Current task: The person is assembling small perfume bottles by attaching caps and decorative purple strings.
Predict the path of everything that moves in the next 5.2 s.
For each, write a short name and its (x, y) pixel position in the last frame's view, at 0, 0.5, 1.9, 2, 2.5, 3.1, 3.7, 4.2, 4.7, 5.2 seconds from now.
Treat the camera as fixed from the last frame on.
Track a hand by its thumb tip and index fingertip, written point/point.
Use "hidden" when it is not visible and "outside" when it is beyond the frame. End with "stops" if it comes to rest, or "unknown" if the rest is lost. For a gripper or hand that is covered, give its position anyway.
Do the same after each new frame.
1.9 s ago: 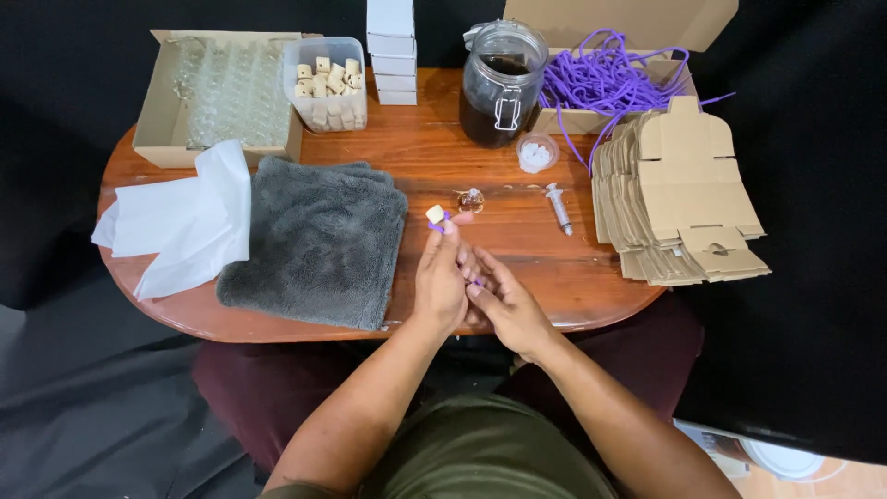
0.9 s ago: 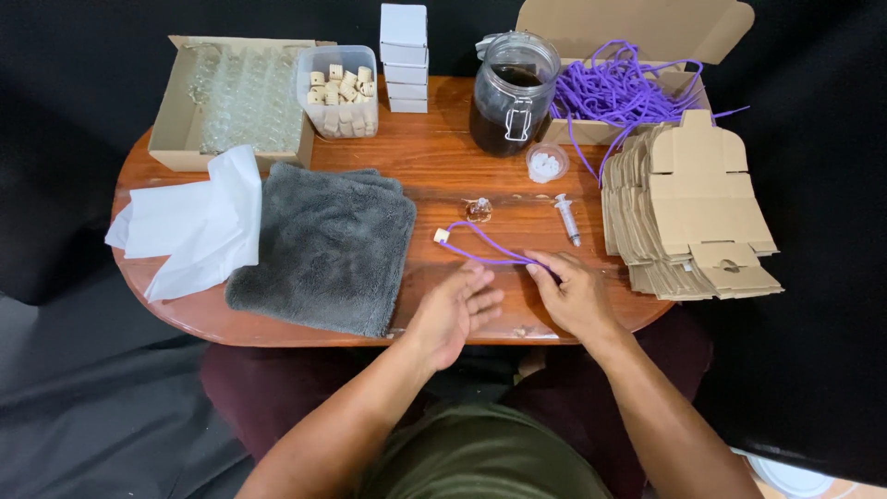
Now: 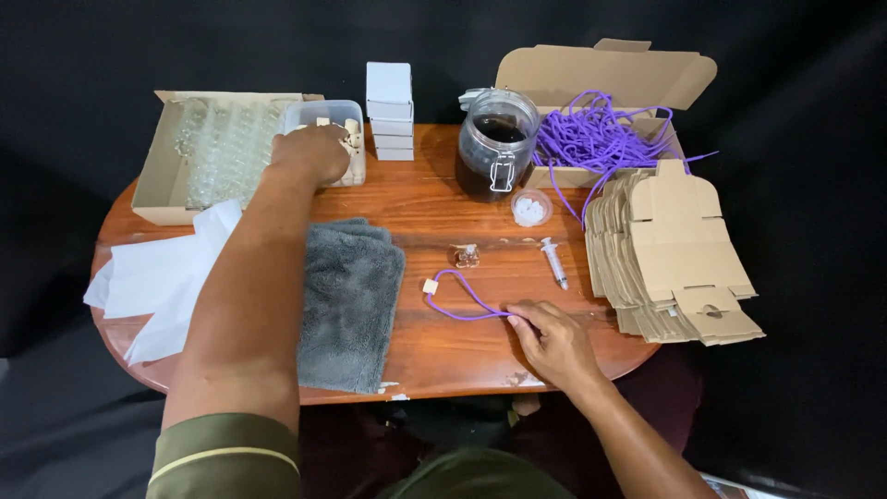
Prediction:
plastic tub of wooden caps: (333, 140) (333, 140) (336, 147) (336, 148) (339, 150) (343, 153) (348, 161) stops
left hand: (333, 148)/(341, 133) (335, 148)/(334, 152) (348, 144)/(337, 137) (348, 138)/(339, 133) (352, 138)/(342, 132) (329, 147)/(321, 134) (326, 165)/(318, 169) (318, 143)/(314, 141) (342, 140)/(359, 154) (316, 174)/(316, 177)

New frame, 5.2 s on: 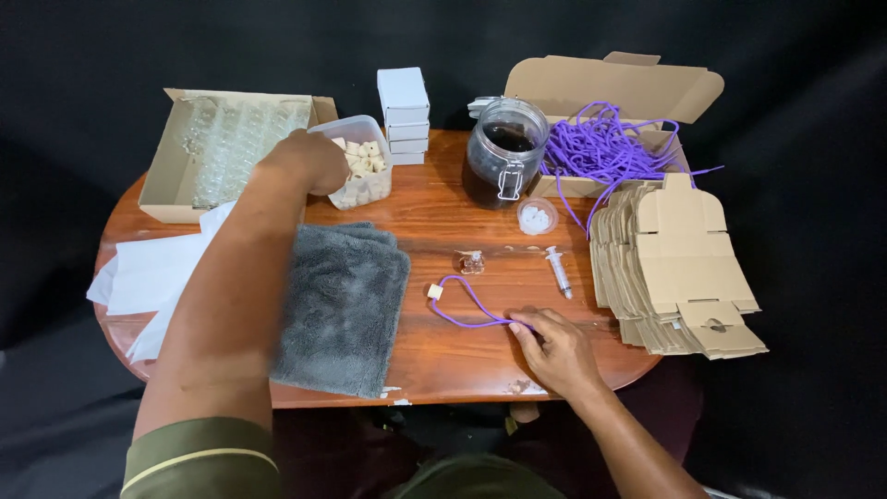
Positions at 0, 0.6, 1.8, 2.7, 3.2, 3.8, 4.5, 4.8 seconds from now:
plastic tub of wooden caps: (356, 164) (380, 185) (384, 187) (385, 184) (397, 178) (392, 187) (391, 183) (389, 180)
left hand: (325, 176)/(324, 178) (345, 163)/(362, 171) (379, 176)/(388, 183) (366, 191)/(373, 184) (371, 169)/(363, 167) (375, 176)/(373, 172) (370, 196)/(360, 182) (370, 188)/(356, 185)

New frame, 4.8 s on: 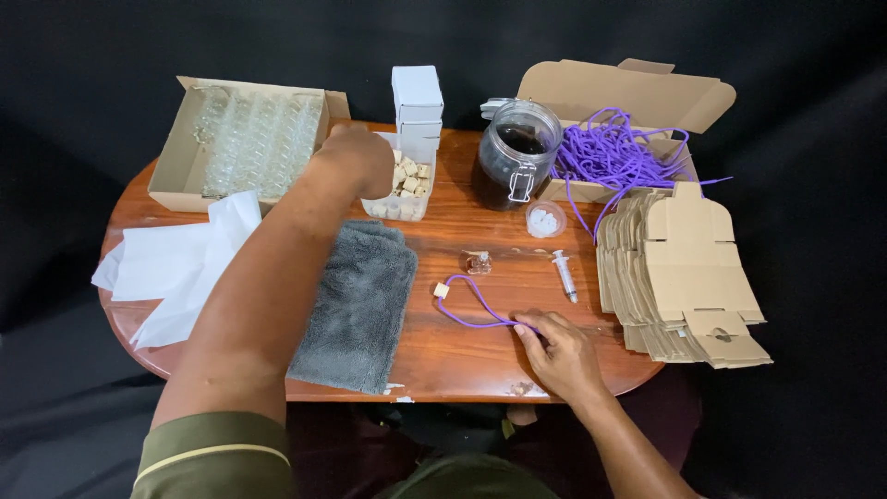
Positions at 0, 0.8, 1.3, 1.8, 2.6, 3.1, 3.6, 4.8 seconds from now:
left hand: (382, 185)/(367, 181) (383, 212)/(390, 211) (369, 203)/(369, 196) (427, 189)/(416, 193) (418, 172)/(418, 175) (420, 183)/(406, 188) (438, 191)/(412, 192) (394, 210)/(401, 203)

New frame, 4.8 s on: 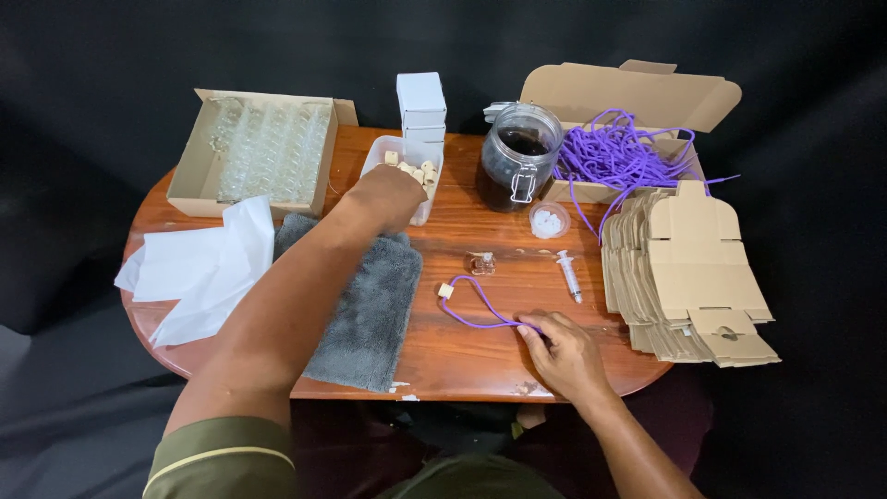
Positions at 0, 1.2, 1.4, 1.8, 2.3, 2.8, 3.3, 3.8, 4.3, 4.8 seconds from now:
plastic tub of wooden caps: (403, 179) (403, 180) (404, 181) (403, 180) (402, 180) (401, 184) (395, 184) (374, 174) (383, 172) (389, 176)
left hand: (400, 212)/(407, 206) (401, 215)/(407, 205) (400, 210)/(407, 210) (396, 209)/(403, 210) (399, 207)/(415, 206) (397, 222)/(414, 215) (412, 220)/(411, 210) (411, 185)/(392, 179) (406, 202)/(395, 203) (474, 262)/(478, 237)
right hand: (520, 326)/(515, 318) (523, 325)/(518, 320) (522, 326)/(516, 319) (525, 327)/(519, 321) (524, 327)/(518, 319) (524, 326)/(518, 320) (525, 327)/(519, 319) (525, 326)/(520, 320) (524, 328)/(518, 319) (534, 328)/(533, 323)

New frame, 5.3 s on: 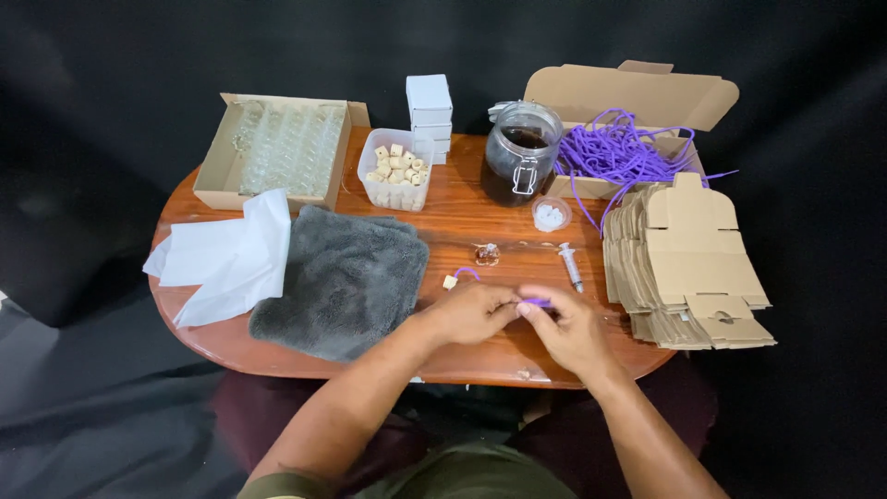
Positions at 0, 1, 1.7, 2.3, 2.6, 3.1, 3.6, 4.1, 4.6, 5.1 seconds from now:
purple string with wooden cap: (485, 290) (497, 308) (499, 285) (510, 299) (510, 306) (507, 311) stops
small wooden bead: hidden (467, 283) (487, 283) (504, 282) (503, 283) (506, 289) stops
left hand: (519, 311)/(517, 313) (452, 240)/(488, 247) (453, 246)/(494, 236) (512, 282)/(515, 270) (501, 283)/(504, 272) (504, 286)/(510, 276) (503, 289)/(507, 280) (510, 292)/(514, 286) (507, 292)/(513, 285) (503, 289)/(508, 290)
right hand: (524, 305)/(519, 291) (512, 287)/(504, 280) (499, 285)/(492, 274) (519, 290)/(516, 278) (522, 292)/(520, 281) (519, 296)/(513, 284) (517, 295)/(514, 288) stops

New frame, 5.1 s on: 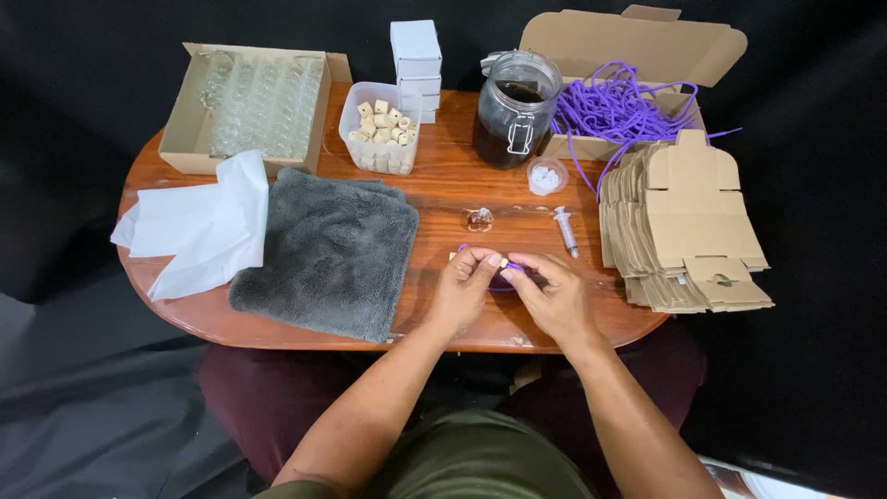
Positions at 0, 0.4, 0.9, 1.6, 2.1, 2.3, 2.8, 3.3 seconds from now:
purple string with wooden cap: (502, 281) (503, 282) (503, 283) (502, 295) (490, 301) (490, 301) (481, 304) (473, 300)
left hand: (496, 256)/(501, 257) (496, 254)/(501, 256) (511, 264)/(511, 252) (505, 271)/(504, 254) (502, 280)/(494, 264) (502, 282)/(498, 268) (497, 287)/(497, 277) (500, 281)/(491, 271)
right hand: (509, 269)/(509, 256) (507, 268)/(504, 256) (511, 265)/(509, 253) (517, 273)/(511, 253) (510, 269)/(503, 268) stops

